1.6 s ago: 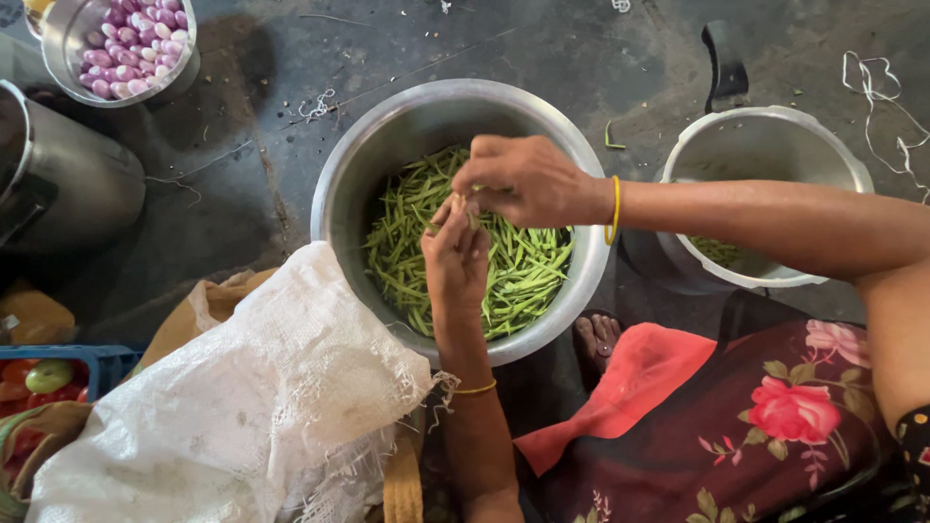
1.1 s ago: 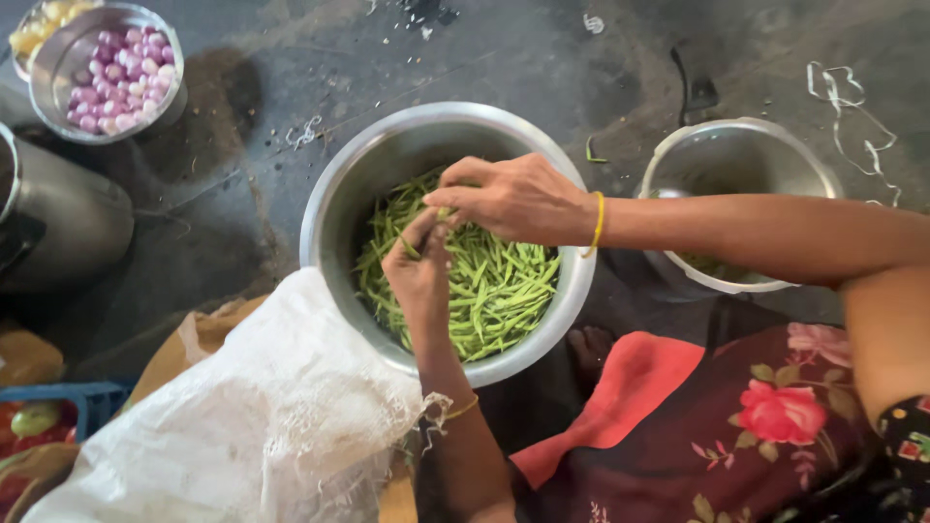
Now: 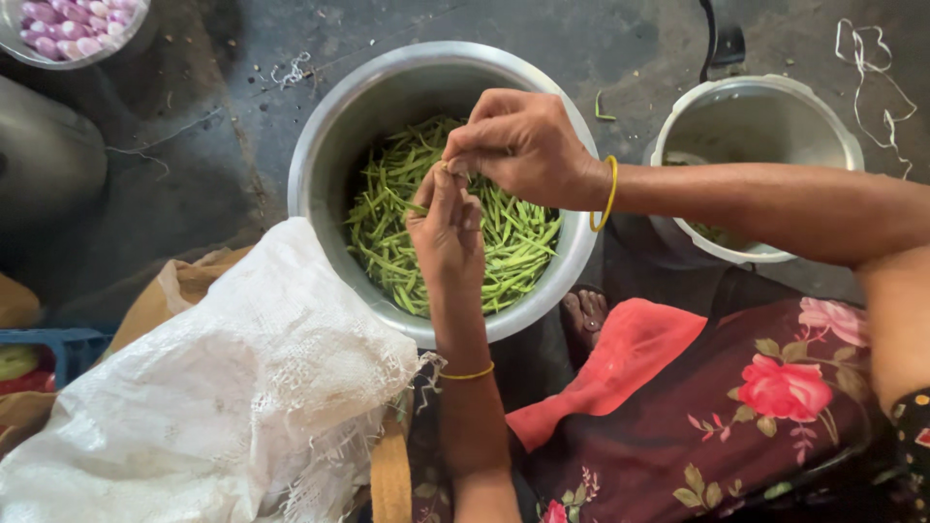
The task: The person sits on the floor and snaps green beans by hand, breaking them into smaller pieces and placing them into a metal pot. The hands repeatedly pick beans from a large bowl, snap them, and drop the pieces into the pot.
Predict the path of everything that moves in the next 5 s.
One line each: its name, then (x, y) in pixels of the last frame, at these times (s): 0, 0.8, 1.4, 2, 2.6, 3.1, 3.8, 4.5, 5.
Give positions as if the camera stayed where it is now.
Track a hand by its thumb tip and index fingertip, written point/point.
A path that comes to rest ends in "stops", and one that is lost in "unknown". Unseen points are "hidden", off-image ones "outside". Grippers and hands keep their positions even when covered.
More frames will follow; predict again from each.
green bean: (448, 170) (455, 169) (449, 168) (452, 168) (464, 165) (523, 169) (479, 175) (495, 147) hidden
left hand: (439, 173)/(451, 160) (458, 173)/(456, 154) (449, 173)/(446, 161) (448, 168)/(445, 143) (458, 170)/(455, 157) (506, 172)/(510, 161) (466, 187)/(466, 182) (447, 171)/(457, 152) (504, 231)/(496, 194)
right hand: (458, 162)/(452, 150) (469, 169)/(451, 155) (463, 161)/(458, 155) (467, 172)/(451, 157) (477, 160)/(470, 150) outside (476, 196)/(476, 177) (460, 158)/(460, 145) (671, 71)/(654, 86)

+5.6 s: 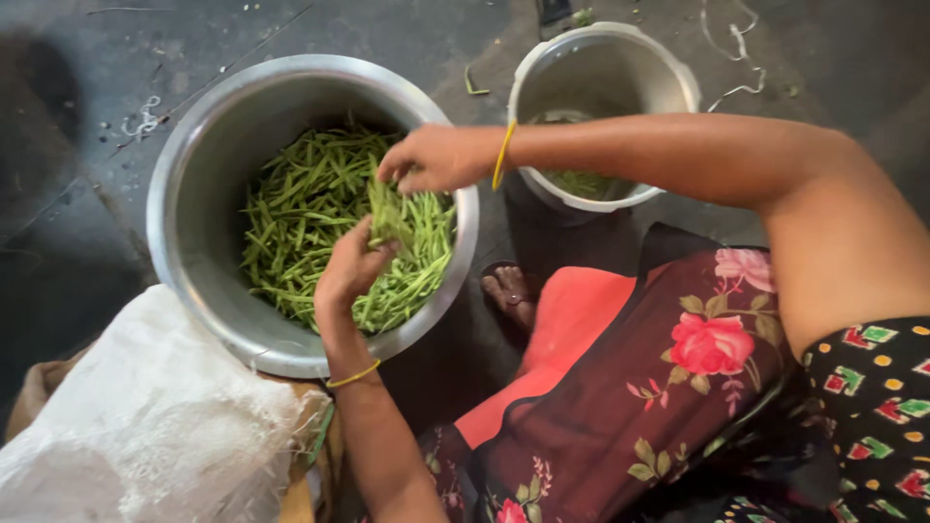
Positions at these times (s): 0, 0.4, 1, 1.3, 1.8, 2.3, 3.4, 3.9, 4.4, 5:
small bunch of green beans: (385, 215) (338, 214) (311, 222) (297, 209) (304, 214) (295, 208) (301, 204) (303, 211) (295, 196) (302, 212)
left hand: (397, 246)/(392, 222) (356, 225)/(340, 194) (332, 234)/(319, 205) (324, 226)/(294, 197) (313, 223)/(297, 211) (293, 215)/(292, 198) (304, 215)/(293, 199) (303, 209)/(295, 203) (301, 210)/(294, 192) (297, 213)/(306, 196)
right hand: (404, 189)/(382, 181) (344, 200)/(332, 192) (324, 212)/(297, 204) (311, 208)/(293, 196) (335, 205)/(303, 209) (304, 199)/(285, 198) (342, 195)/(305, 194) (331, 208)/(304, 203) (294, 189)/(283, 175) (298, 209)/(288, 196)

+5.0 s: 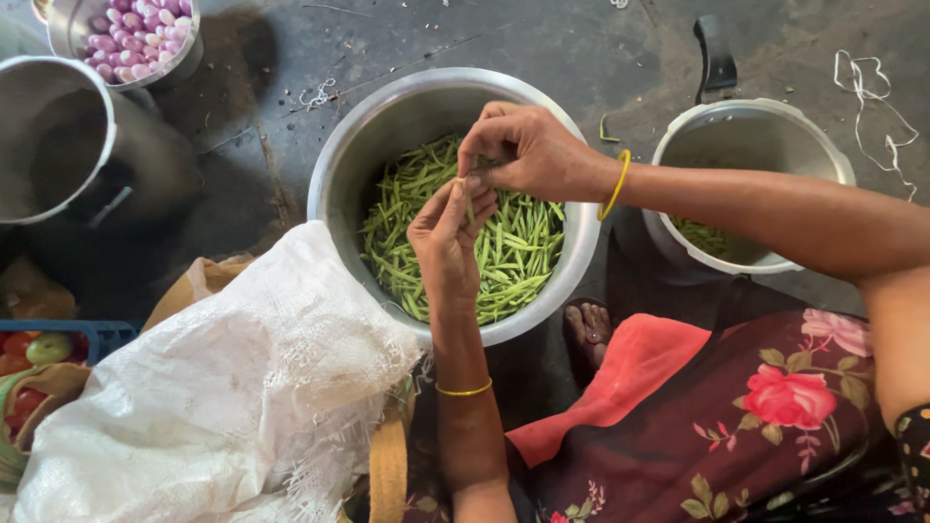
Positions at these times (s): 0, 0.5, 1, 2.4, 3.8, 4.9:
small bunch of green beans: (465, 189) (425, 190) (468, 185) (464, 177) (468, 197) hidden
left hand: (455, 190)/(465, 178) (417, 189)/(421, 171) (465, 199)/(463, 179) (452, 192)/(463, 185) (471, 195)/(470, 185) (503, 282)/(477, 255)
right hand: (470, 183)/(467, 170) (483, 255)/(485, 241) (499, 173)/(475, 169) (468, 177)/(462, 177) (496, 189)/(481, 187) (490, 191)/(489, 216)

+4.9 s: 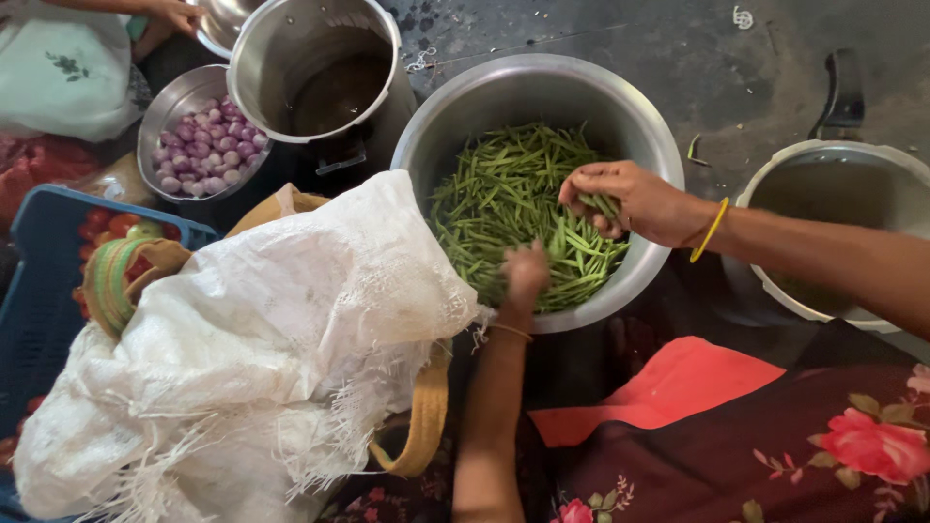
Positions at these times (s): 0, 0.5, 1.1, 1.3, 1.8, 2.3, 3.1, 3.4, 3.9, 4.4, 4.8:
small bunch of green beans: hidden (537, 218) (553, 214) (536, 193) (545, 179) (506, 190) (540, 178) (544, 176) (533, 180) (539, 179) (514, 195)
left hand: (555, 277)/(534, 246) (538, 230)/(535, 208) (550, 221)/(551, 178) (551, 192)/(545, 181) (537, 183)/(546, 170) (470, 176)/(491, 166) (534, 185)/(532, 171) (540, 178)/(540, 163) (530, 180)/(542, 175) (524, 182)/(529, 182) (529, 197)/(525, 181)
right hand: (577, 178)/(569, 202) (563, 217)/(557, 207) (557, 199)/(556, 187) (563, 190)/(559, 182) (560, 177)/(563, 170) (540, 203)/(540, 191) (556, 185)/(558, 173) (559, 178)/(551, 168) (616, 49)/(602, 62) (541, 185)/(543, 170) (540, 214)/(540, 211)

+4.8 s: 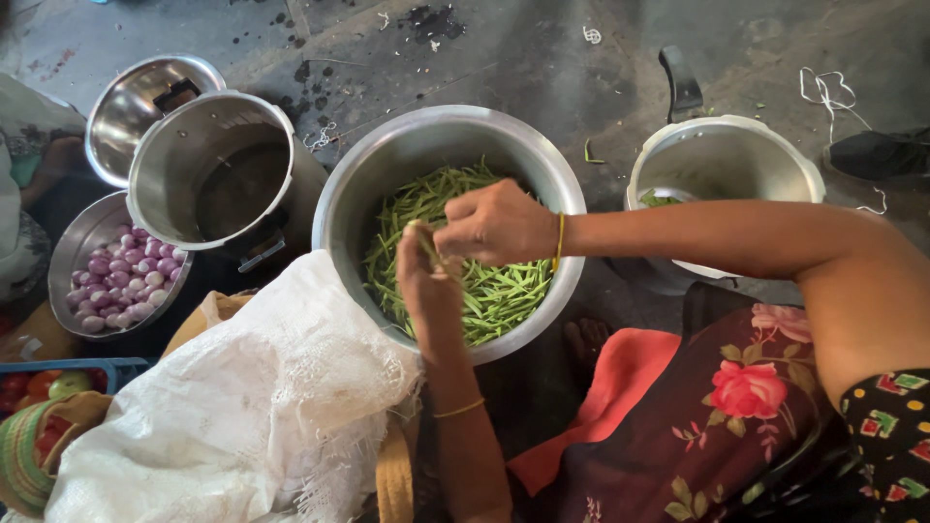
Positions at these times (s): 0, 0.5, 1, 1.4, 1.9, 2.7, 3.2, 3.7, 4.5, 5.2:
small bunch of green beans: (427, 244) (432, 236) (446, 230) (445, 228) (462, 221) (441, 226) (375, 233) (438, 225) (436, 220) (434, 235)
left hand: (443, 242)/(437, 228) (432, 230)/(411, 205) (438, 236)/(435, 228) (444, 234)/(437, 225) (459, 224)/(464, 213) (429, 236)/(437, 225) (374, 238)/(377, 222) (433, 231)/(432, 212) (432, 225)/(441, 214) (420, 232)/(432, 218)
right hand: (454, 257)/(452, 253) (444, 243)/(435, 231) (463, 229)/(474, 215) (462, 228)/(460, 220) (457, 123)/(451, 132) (447, 230)/(443, 215) (464, 277)/(465, 263) (457, 223)/(442, 214) (459, 106)/(454, 123) (441, 222)/(430, 216)

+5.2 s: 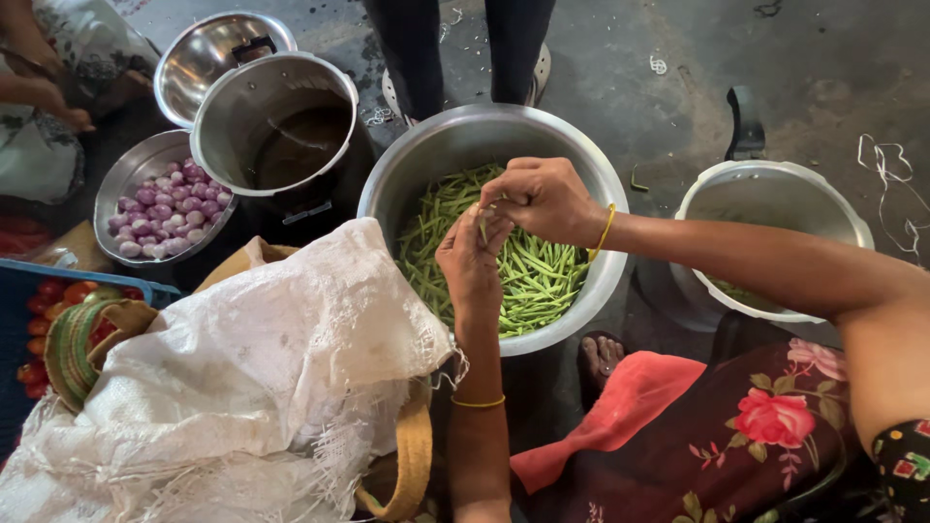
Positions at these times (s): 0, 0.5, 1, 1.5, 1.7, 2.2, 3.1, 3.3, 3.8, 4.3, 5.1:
small bunch of green beans: (484, 221) (443, 205) (494, 215) (494, 207) hidden hidden hidden hidden hidden hidden hidden
green bean: hidden hidden hidden hidden hidden hidden (518, 198) (501, 194) (480, 187) (482, 204) (485, 198)
left hand: (470, 216)/(484, 205) (444, 217)/(442, 201) (491, 216)/(493, 208) (480, 211)/(490, 204) (458, 225)/(445, 207) (499, 292)/(493, 278) (489, 212)/(500, 190) (492, 200)/(493, 192) (477, 176)/(485, 173) (471, 153)/(488, 142) (484, 194)/(478, 190)
right hand: (495, 209)/(486, 201) (499, 231)/(493, 216) (519, 216)/(500, 204) (508, 176)/(504, 165) (565, 69)/(559, 83) (751, 122)/(722, 135) (541, 190)/(529, 181) (515, 191)/(501, 181) (502, 184)/(493, 176) (484, 169)/(483, 151) (510, 205)/(500, 193)

